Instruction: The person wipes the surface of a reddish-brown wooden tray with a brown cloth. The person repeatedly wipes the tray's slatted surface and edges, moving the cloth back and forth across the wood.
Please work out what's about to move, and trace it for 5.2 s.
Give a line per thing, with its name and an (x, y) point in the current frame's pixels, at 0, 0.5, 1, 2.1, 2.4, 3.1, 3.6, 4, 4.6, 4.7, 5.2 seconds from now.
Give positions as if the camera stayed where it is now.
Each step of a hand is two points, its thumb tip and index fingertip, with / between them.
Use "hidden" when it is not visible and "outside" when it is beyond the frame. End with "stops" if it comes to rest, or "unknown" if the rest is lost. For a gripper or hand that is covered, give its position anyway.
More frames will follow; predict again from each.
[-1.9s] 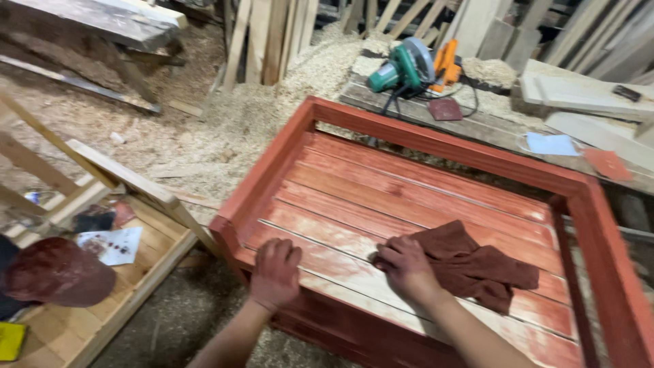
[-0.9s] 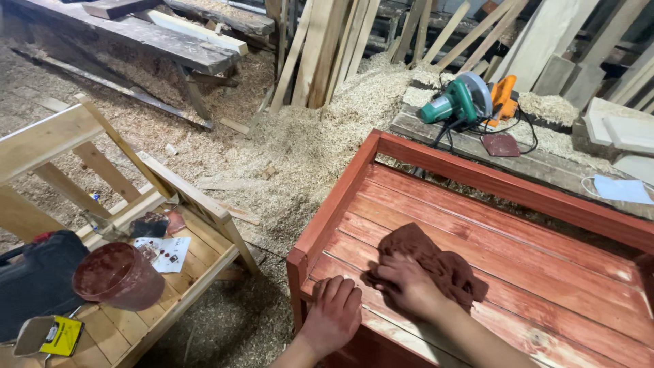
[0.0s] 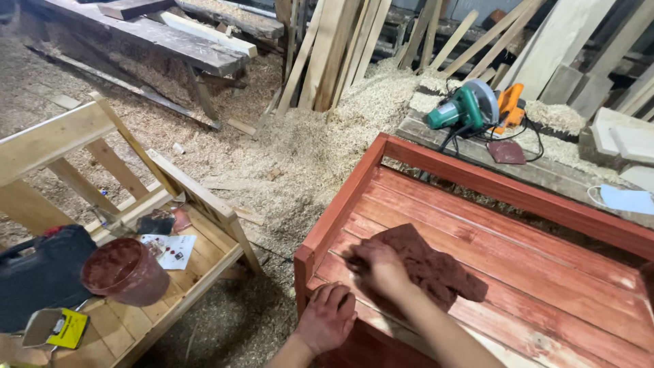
brown cloth: (421, 265) (415, 266) (419, 265) (442, 272) (495, 297) (598, 341) (571, 336) (470, 293) (425, 268) (432, 267) (487, 285)
left hand: (354, 316)/(352, 295) (356, 316)/(353, 299) (354, 310)/(348, 294) (350, 308)/(346, 290) (349, 295)/(342, 287) (395, 306)/(390, 296) (394, 308)/(388, 294) (395, 326)/(390, 310) (353, 321)/(354, 305) (352, 321)/(354, 303) (437, 324)/(443, 295)
right hand: (352, 267)/(347, 254) (329, 249)/(335, 235) (349, 256)/(352, 250) (389, 277)/(394, 275) (457, 316)/(466, 312) outside (468, 319)/(474, 317) (368, 267)/(372, 263) (343, 253)/(345, 247) (367, 266)/(369, 259) (488, 315)/(495, 310)

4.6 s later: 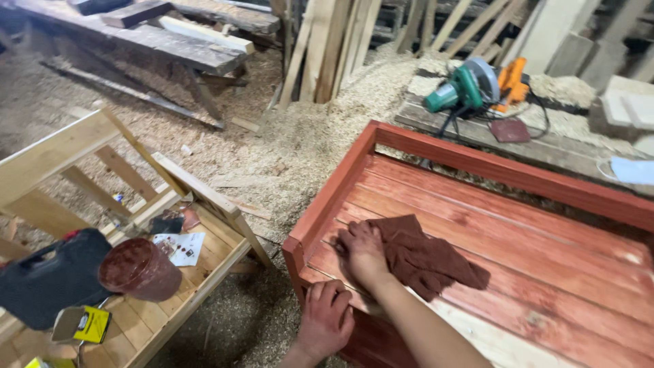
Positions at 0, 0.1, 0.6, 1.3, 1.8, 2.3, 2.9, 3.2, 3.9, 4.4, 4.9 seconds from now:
brown cloth: (421, 256) (428, 255) (485, 269) (492, 228) (448, 266) (426, 253) (433, 251) (426, 250) (517, 300) (519, 287) (524, 302)
left hand: (350, 311)/(349, 295) (349, 311)/(349, 294) (433, 311)/(438, 282) (480, 186)/(470, 172) (460, 265)/(457, 233) (502, 320)/(501, 315) (447, 310)/(458, 310) (451, 308)/(459, 306) outside outside outside
right hand: (338, 245)/(340, 238) (362, 256)/(364, 249) (487, 300)/(495, 294) (605, 220)/(574, 212) (531, 280)/(525, 272) (579, 349)/(581, 342) outside outside outside outside outside

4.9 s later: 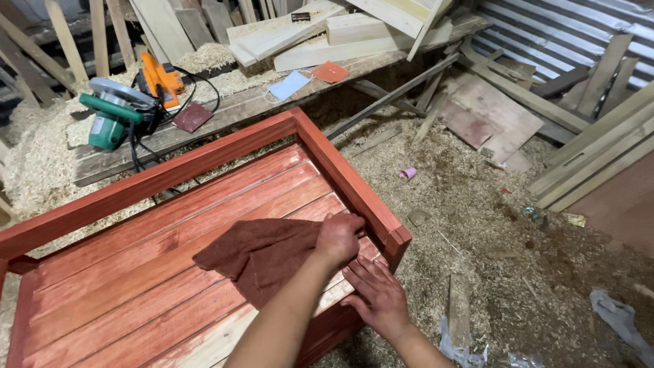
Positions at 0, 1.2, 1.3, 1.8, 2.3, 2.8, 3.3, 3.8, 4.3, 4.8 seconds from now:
brown cloth: (264, 256) (228, 251) (209, 265) (75, 340) (158, 312) (167, 294) (289, 175) (274, 184) stops
left hand: (359, 233)/(358, 231) (243, 291)/(254, 291) (214, 308)/(227, 304) (102, 265)/(90, 251) (148, 313)/(121, 261) (182, 307)/(177, 282) (310, 181)/(307, 164) (311, 171)/(311, 171) (316, 175)/(312, 170) (315, 174)/(313, 170)
right hand: (342, 301)/(344, 270) (340, 288)/(350, 253) (339, 285)/(351, 251) (340, 280)/(344, 256) (333, 251)/(340, 246) (329, 257)/(335, 253) (314, 271)/(331, 230) (310, 281)/(331, 239) stops

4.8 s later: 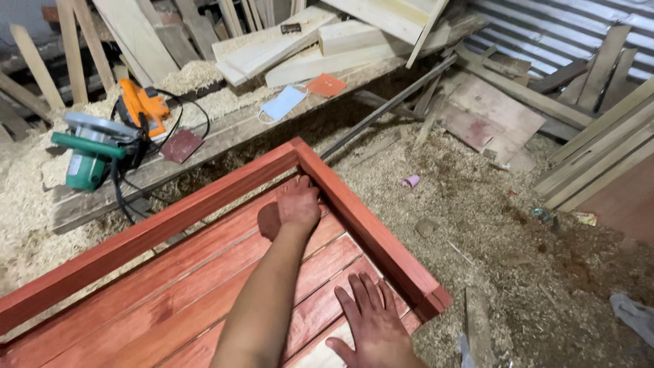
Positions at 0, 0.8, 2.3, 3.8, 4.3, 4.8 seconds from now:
brown cloth: (273, 217) (259, 235) (276, 220) (310, 260) (321, 261) (286, 283)
left hand: (320, 205)/(316, 200) (291, 206)/(289, 193) (318, 202)/(316, 202) (365, 247)/(364, 246) (360, 230)/(350, 221) (326, 250)/(327, 243)
right hand: (327, 339)/(341, 284) (330, 333)/(335, 281) (334, 338)/(348, 286) (350, 335)/(363, 296) (352, 334)/(363, 298) (345, 331)/(355, 294)

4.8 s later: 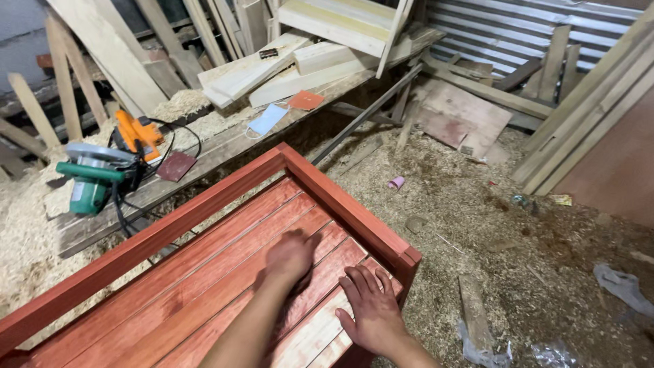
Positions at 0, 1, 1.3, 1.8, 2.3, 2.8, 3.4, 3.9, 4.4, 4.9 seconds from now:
brown cloth: (281, 276) (293, 259) (278, 244) (317, 271) (308, 263) (281, 245) (326, 275) (326, 279) (305, 279) (305, 276)
left hand: (315, 242)/(316, 237) (348, 244)/(356, 242) (331, 224)/(334, 222) (380, 261)/(383, 262) (359, 246)/(357, 242) (341, 232)/(339, 229) (378, 276)/(381, 272) (379, 272)/(378, 268) (356, 250)/(359, 244) (363, 253)/(357, 246)
right hand: (338, 311)/(344, 277) (339, 312)/(344, 280) (348, 324)/(357, 289) (371, 334)/(382, 298) (361, 325)/(368, 294) (365, 321)/(366, 296) (369, 319)/(370, 299) (368, 320)/(370, 297) (373, 320)/(360, 288) (372, 319)/(359, 287)

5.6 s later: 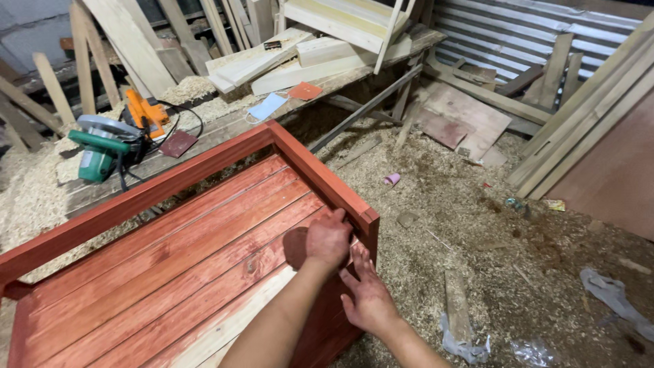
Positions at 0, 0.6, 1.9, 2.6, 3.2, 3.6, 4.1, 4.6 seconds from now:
brown cloth: (299, 246) (308, 252) (283, 274) (212, 318) (207, 326) (205, 328) (206, 329) (245, 297)
left hand: (344, 236)/(345, 233) (356, 248)/(353, 243) (341, 259)/(340, 259) (289, 307)/(282, 279) (285, 302)/(280, 296) (278, 303)/(276, 294) (281, 302)/(279, 300) (315, 278)/(319, 275)
right hand: (344, 298)/(340, 271) (358, 280)/(351, 267) (367, 274)/(356, 264) (365, 276)/(359, 268) (367, 285)/(361, 277) (366, 285)/(359, 276) (365, 286)/(358, 279) (362, 290)/(355, 286)

